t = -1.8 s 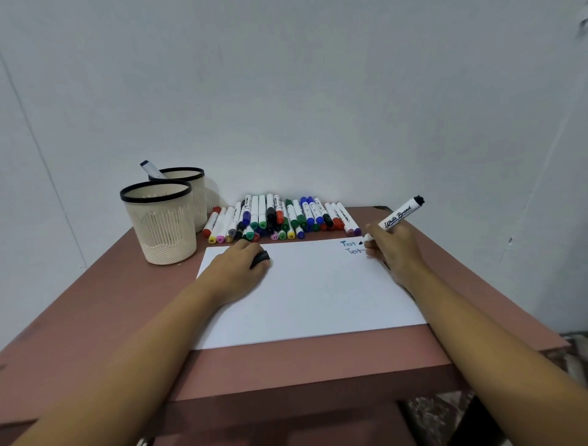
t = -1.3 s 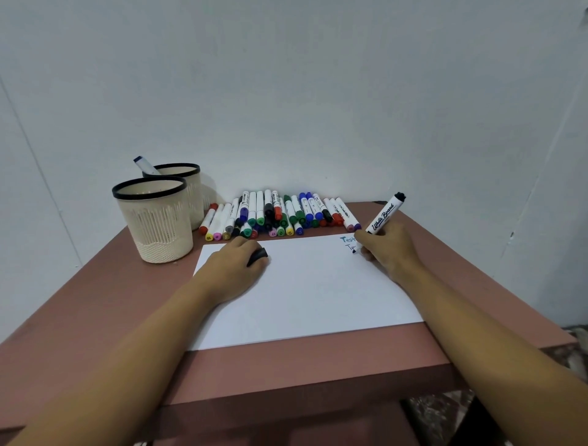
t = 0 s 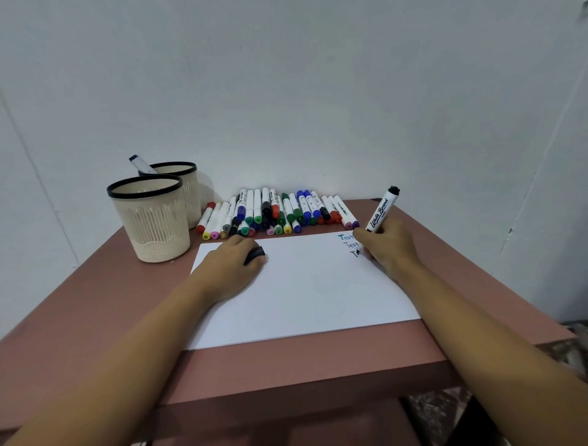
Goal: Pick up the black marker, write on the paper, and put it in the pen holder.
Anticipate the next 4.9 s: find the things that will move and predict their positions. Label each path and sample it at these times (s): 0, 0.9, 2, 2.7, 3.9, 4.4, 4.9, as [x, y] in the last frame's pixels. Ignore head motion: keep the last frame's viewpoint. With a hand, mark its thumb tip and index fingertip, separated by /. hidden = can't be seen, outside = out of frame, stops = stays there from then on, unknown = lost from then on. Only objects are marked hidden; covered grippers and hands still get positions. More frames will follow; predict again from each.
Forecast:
black whiteboard marker: [379, 216] [385, 214] [399, 210] [306, 202] [294, 209] [288, 226] [290, 224]
black marker cap: [254, 255] [255, 254] [246, 243] [254, 240] [254, 232] [257, 232] [260, 235]
left hand: [264, 254]/[261, 254] [265, 254]/[261, 254] [256, 240]/[250, 243] [267, 240]/[262, 230] [266, 227]/[273, 225] [239, 206]/[252, 242] [252, 212]/[257, 240]
right hand: [358, 231]/[365, 238] [358, 226]/[369, 235] [375, 221]/[379, 226] [278, 210]/[283, 220] [277, 202]/[282, 215] [310, 217]/[321, 223] [313, 209]/[321, 219]

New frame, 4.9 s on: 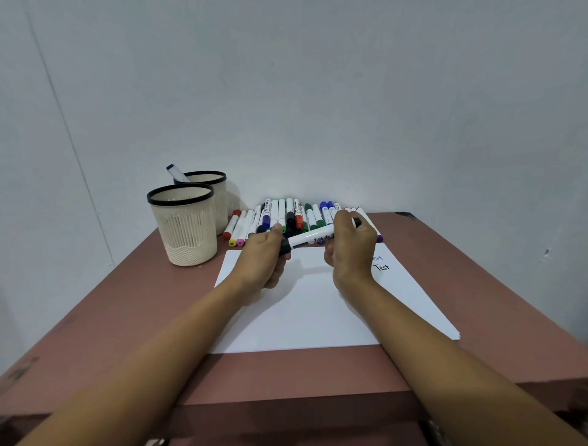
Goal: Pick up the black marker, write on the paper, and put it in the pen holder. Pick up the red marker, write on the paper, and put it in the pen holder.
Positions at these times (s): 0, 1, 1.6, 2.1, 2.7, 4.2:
black whiteboard marker: [315, 236] [186, 132] [200, 179] stops
red whiteboard marker: [298, 212] [298, 212] [298, 212] [298, 212] [296, 210] [334, 222]
black marker cap: [285, 246] [166, 101] hidden hidden hidden hidden
left hand: [278, 222]/[282, 251] [177, 102]/[172, 105] [209, 155]/[208, 148] [285, 252]/[283, 251] [287, 253]/[284, 249] [313, 238]/[311, 238]
right hand: [338, 222]/[346, 232] [309, 255]/[303, 264] [307, 254]/[299, 252] [316, 243]/[311, 253] [298, 230]/[294, 217] [319, 213]/[324, 230]

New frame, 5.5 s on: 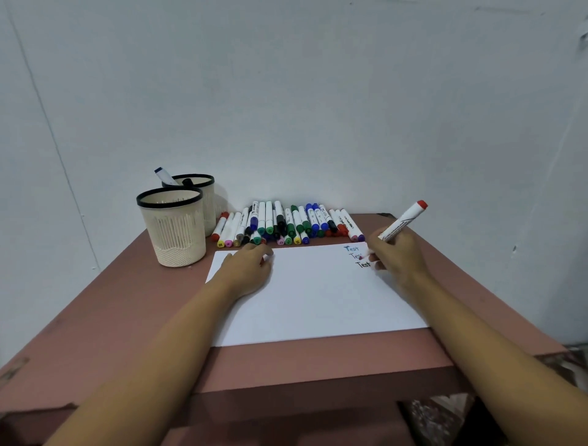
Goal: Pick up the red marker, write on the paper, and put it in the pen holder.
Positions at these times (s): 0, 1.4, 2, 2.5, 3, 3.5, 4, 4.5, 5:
red whiteboard marker: [397, 226] [401, 233] [406, 233] [402, 233] [402, 233] [409, 232] [404, 217] [326, 211] [319, 212]
red marker cap: hidden [262, 260] [262, 260] [262, 260] [262, 260] [261, 259] [260, 238] [273, 244] [275, 240]
left hand: [271, 256]/[272, 254] [269, 257]/[273, 254] [269, 256]/[272, 254] [269, 257]/[272, 255] [270, 257]/[273, 254] [268, 255]/[271, 253] [275, 229]/[262, 237] [277, 242]/[278, 236] [283, 238]/[284, 236]
right hand: [367, 239]/[373, 246] [374, 247]/[379, 259] [378, 243]/[391, 253] [373, 246]/[388, 255] [381, 242]/[397, 252] [383, 243]/[394, 252] [379, 233]/[380, 235] [303, 218]/[301, 220] [296, 218]/[295, 224]

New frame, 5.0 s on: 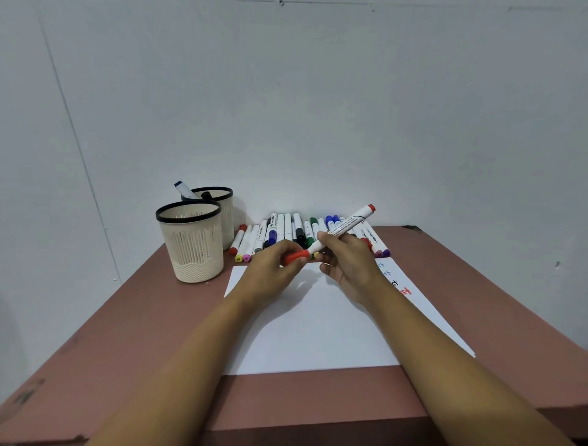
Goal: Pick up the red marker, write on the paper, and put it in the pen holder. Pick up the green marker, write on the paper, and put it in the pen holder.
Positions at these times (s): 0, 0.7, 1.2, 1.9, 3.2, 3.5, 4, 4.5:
red whiteboard marker: [343, 227] [339, 228] [303, 231] [203, 160] [220, 191] stops
white marker with green ends: [288, 228] [288, 228] [288, 228] [288, 228] [288, 228] [288, 228] [288, 226] [311, 210]
red marker cap: [295, 257] [305, 247] [267, 228] [188, 130] hidden hidden hidden hidden
left hand: [303, 255]/[305, 252] [302, 238]/[312, 258] [275, 222]/[278, 230] [191, 133]/[187, 129] [292, 273]/[290, 274] [292, 274]/[291, 274] [293, 274]/[290, 276] [284, 244]/[274, 221]
right hand: [318, 233]/[317, 239] [311, 233]/[311, 240] [351, 235]/[338, 245] [319, 264]/[315, 267] [320, 257]/[318, 263] [290, 247]/[292, 232] [290, 231]/[292, 226] [357, 201]/[348, 200]

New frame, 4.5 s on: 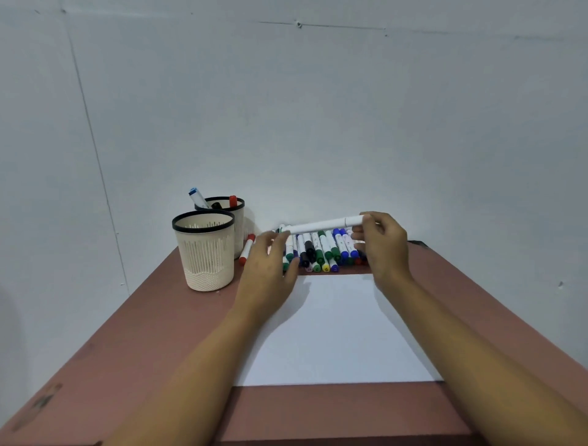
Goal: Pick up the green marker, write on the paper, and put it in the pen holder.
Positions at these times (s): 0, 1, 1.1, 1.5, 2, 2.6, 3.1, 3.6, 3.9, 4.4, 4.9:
white marker with green ends: [323, 224] [347, 259] [348, 258] [385, 249] [457, 264] [453, 274] [457, 274] [460, 274] [456, 275] [461, 274] [470, 274]
white cap of green marker: hidden hidden hidden [286, 265] [289, 287] stops
left hand: [295, 256]/[286, 233] [317, 275]/[309, 276] [319, 273]/[312, 273] [294, 276]/[296, 272] [291, 290]/[297, 285] stops
right hand: [368, 217]/[359, 216] [323, 257]/[320, 267] [325, 256]/[321, 266] [358, 241]/[355, 243] [412, 279]/[417, 278] [414, 290]/[422, 297] [417, 289]/[424, 293] [421, 288]/[431, 294] [419, 289]/[430, 298] [423, 287]/[432, 293] [430, 284]/[441, 294]

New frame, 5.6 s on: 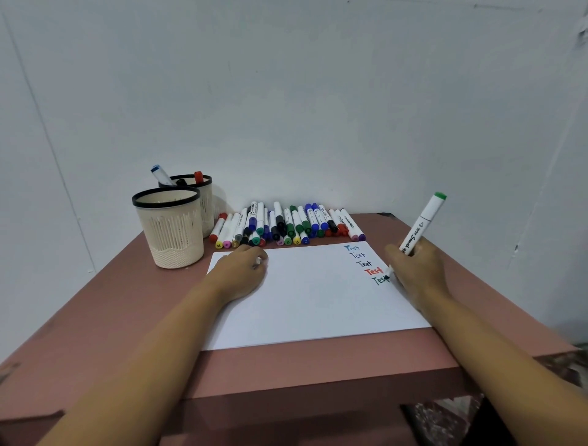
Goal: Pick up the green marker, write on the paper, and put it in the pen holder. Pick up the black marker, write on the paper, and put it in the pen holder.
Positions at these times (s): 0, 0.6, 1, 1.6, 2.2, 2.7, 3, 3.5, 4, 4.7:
white marker with green ends: [418, 232] [411, 209] [336, 200] [317, 211] [309, 219] [307, 218] [262, 211] [192, 145] [188, 167] [189, 172]
white cap of green marker: [258, 261] [259, 245] [261, 239] [272, 243] [270, 239] [268, 230] hidden hidden hidden hidden
left hand: [263, 260]/[267, 257] [265, 239]/[267, 240] [262, 238]/[265, 237] [280, 243]/[281, 239] [279, 237]/[286, 241] [277, 229]/[275, 231] [233, 202]/[232, 206] [172, 115]/[166, 115] [181, 156]/[179, 153] [246, 211]/[245, 220]
right hand: [390, 249]/[405, 258] [386, 229]/[390, 232] [311, 211]/[310, 215] [294, 221]/[293, 225] [284, 222]/[283, 232] [284, 219]/[282, 229] [323, 217]/[313, 228] [290, 252]/[285, 253] [288, 249]/[284, 248] [294, 250]/[289, 258]

